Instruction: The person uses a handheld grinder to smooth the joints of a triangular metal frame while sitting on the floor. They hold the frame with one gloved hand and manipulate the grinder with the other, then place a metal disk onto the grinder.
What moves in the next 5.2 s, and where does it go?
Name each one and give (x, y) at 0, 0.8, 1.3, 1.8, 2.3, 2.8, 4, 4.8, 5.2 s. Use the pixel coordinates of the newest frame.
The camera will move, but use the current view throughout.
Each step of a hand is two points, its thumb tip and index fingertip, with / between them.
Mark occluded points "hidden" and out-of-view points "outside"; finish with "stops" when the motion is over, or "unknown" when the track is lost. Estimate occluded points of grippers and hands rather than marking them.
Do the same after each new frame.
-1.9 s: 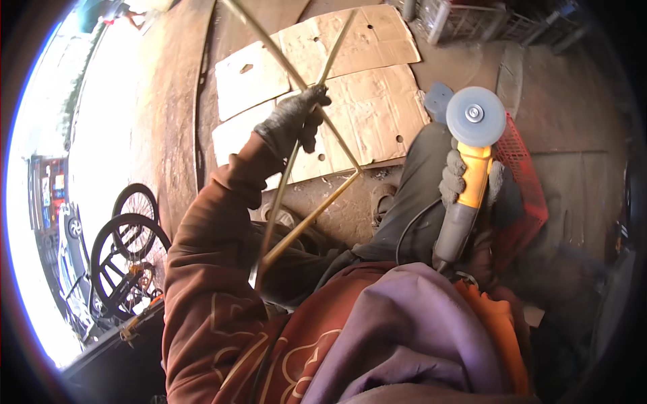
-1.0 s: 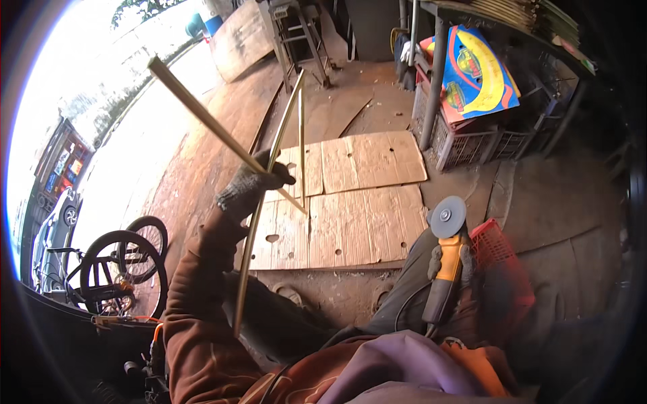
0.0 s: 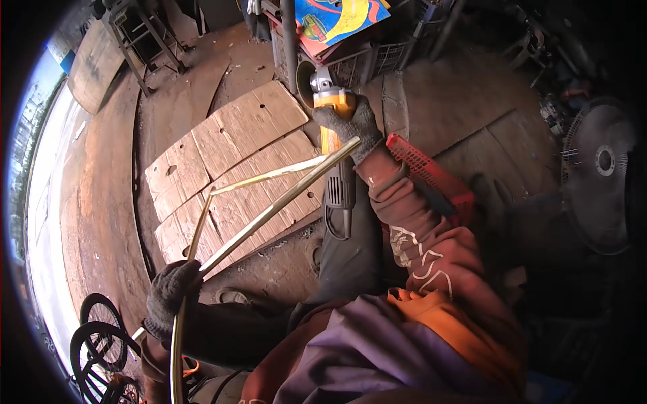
triangular gold metal frame: (238, 237) (229, 222) (219, 244) (223, 251) (223, 252) hidden (220, 256) (159, 229) (175, 232)
yellow and gray angle grinder: (335, 141) (415, 183) (379, 212) (319, 207) (297, 207) (299, 208) (306, 201) (310, 199) (247, 153)
left hand: (198, 280)/(195, 267) (195, 258)/(195, 237) (192, 261)/(195, 246) (199, 270)/(200, 254) (198, 270)/(200, 256) unknown
right hand: (316, 109)/(332, 94) (418, 214)/(401, 158) (393, 234)/(364, 185) (331, 230)/(305, 194) (303, 233)/(278, 205) (310, 226)/(284, 198) (325, 211)/(292, 179) (332, 227)/(303, 184) (260, 160)/(243, 141)

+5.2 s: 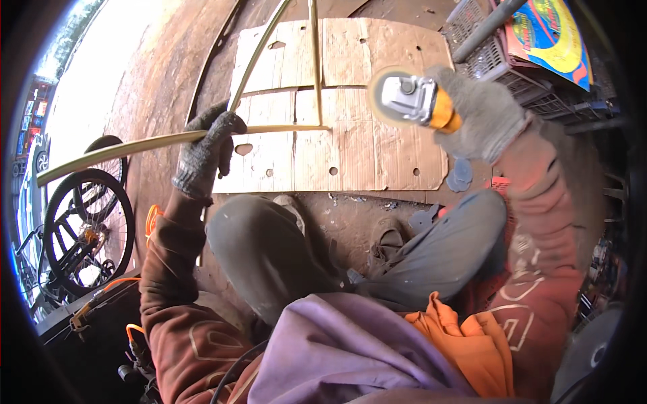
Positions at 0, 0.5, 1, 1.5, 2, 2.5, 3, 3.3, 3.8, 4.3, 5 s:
triangular gold metal frame: (258, 128) (242, 146) (244, 158) (236, 165) (243, 160) (244, 163) (254, 158) stops
yellow and gray angle grinder: (433, 106) (309, 187) (309, 187) (292, 196) (299, 183) (300, 182) (324, 178) (335, 179) stops
left hand: (231, 114)/(234, 106) (205, 134)/(217, 140) (200, 150)/(216, 156) (202, 154)/(215, 160) (208, 155)/(219, 159) (214, 162)/(222, 160) stops
right hand: (440, 126)/(438, 90) (295, 192)/(310, 169) (296, 192)/(309, 174) (278, 205)/(293, 180) (286, 188)/(301, 166) (288, 188)/(301, 164) (307, 181)/(320, 164) (322, 169)/(336, 161) (328, 166)/(340, 158) (328, 166)/(342, 159) (324, 170)/(337, 162)

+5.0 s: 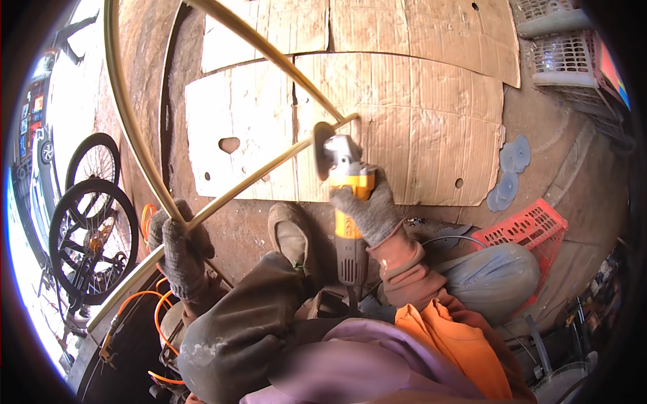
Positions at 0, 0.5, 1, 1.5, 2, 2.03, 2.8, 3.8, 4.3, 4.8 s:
triangular gold metal frame: (233, 193) (229, 189) (226, 186) (221, 194) (253, 187) (253, 191) (305, 273) (310, 269) (309, 264) (257, 174)
yellow and gray angle grinder: (350, 200) (335, 203) (344, 195) (340, 207) (345, 224) (335, 226) (348, 221) (366, 196) (366, 194) (333, 220)
left hand: (170, 223)/(185, 207) (153, 215)/(178, 200) (170, 196)/(189, 189) (168, 209)/(190, 195) (180, 213)/(197, 212) (181, 212)/(197, 212) (203, 238)/(207, 225) (196, 237)/(200, 227) (194, 232)/(202, 224) (168, 212)/(191, 202)
right hand: (332, 192)/(352, 171) (317, 202)/(336, 175) (325, 189)/(345, 166) (315, 210)/(333, 180) (320, 218)/(334, 185) (313, 229)/(325, 193) (330, 229)/(344, 197) (351, 191)/(360, 170) (353, 188)/(362, 170) (317, 223)/(332, 191)

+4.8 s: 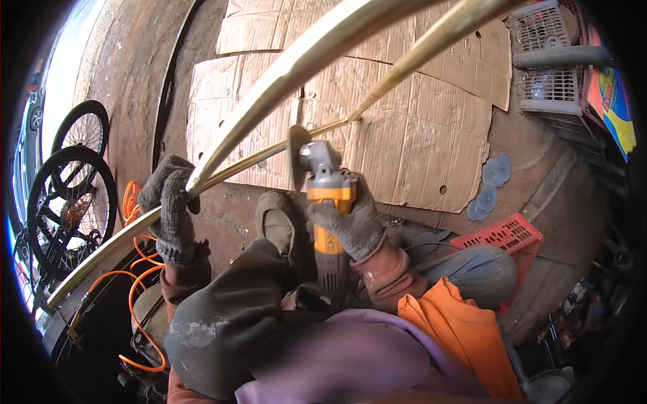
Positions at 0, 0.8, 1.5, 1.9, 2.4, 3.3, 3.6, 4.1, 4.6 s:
triangular gold metal frame: (268, 151) (302, 129) outside outside (307, 337) (266, 245) (291, 250) (300, 234) (301, 225)
yellow and gray angle grinder: (330, 207) (446, 221) (496, 224) (495, 208) (528, 262) (386, 280) (348, 327) (368, 324) (341, 339)
left hand: (174, 173)/(195, 170) (240, 56)/(234, 18) unknown
right hand: (316, 208)/(331, 180) (470, 195)/(479, 184) (534, 215)/(525, 185) (535, 201)/(512, 172) (554, 263)/(549, 218) (362, 306)/(401, 252) (343, 349)/(348, 308) (361, 347)/(394, 297) (340, 361)/(357, 314)

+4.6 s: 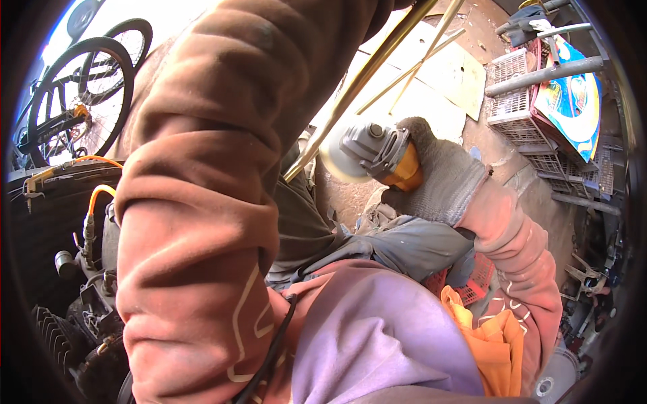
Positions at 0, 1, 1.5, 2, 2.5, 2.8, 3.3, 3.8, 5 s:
triangular gold metal frame: (369, 96) (371, 102) (368, 103) (374, 86) (328, 79) (304, 79) (290, 79) (300, 73) (387, 64)
yellow and gray angle grinder: (396, 162) (399, 162) (402, 161) (403, 153) (368, 167) (369, 150) (352, 166) (352, 160) (424, 113)
right hand: (392, 193)/(409, 135) (402, 193)/(416, 137) (399, 192)/(412, 136) (383, 167)/(401, 140) (355, 173)/(361, 141) (353, 157)/(354, 132) (346, 178)/(346, 143) (349, 177)/(347, 140) (418, 111)/(416, 94)

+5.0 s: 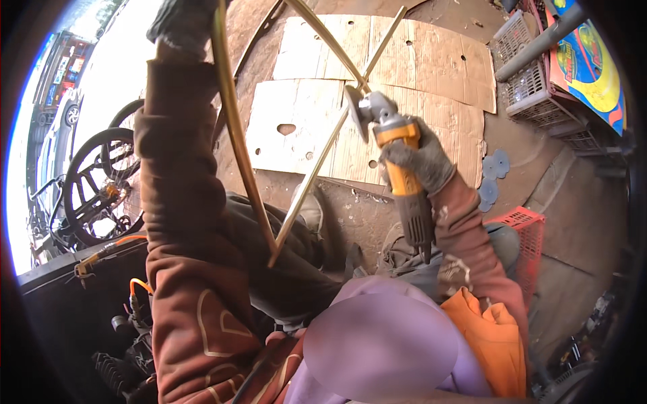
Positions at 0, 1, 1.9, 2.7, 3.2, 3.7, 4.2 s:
triangular gold metal frame: (323, 126) (314, 161) (277, 148) (269, 154) (275, 150) (290, 133) (308, 124)
yellow and gray angle grinder: (397, 157) (396, 201) (339, 217) (324, 220) (338, 176) (376, 166) (491, 190)
left hand: outside outside (182, 59)/(189, 61) (176, 82)/(182, 82) (180, 76)/(184, 77) (136, 59)/(188, 35) outside/(308, 18)
right hand: (386, 159)/(386, 133) (374, 211)/(381, 173) (326, 229)/(324, 200) (321, 241)/(311, 206) (325, 175)/(326, 157) (367, 162)/(366, 137) (516, 167)/(491, 156)

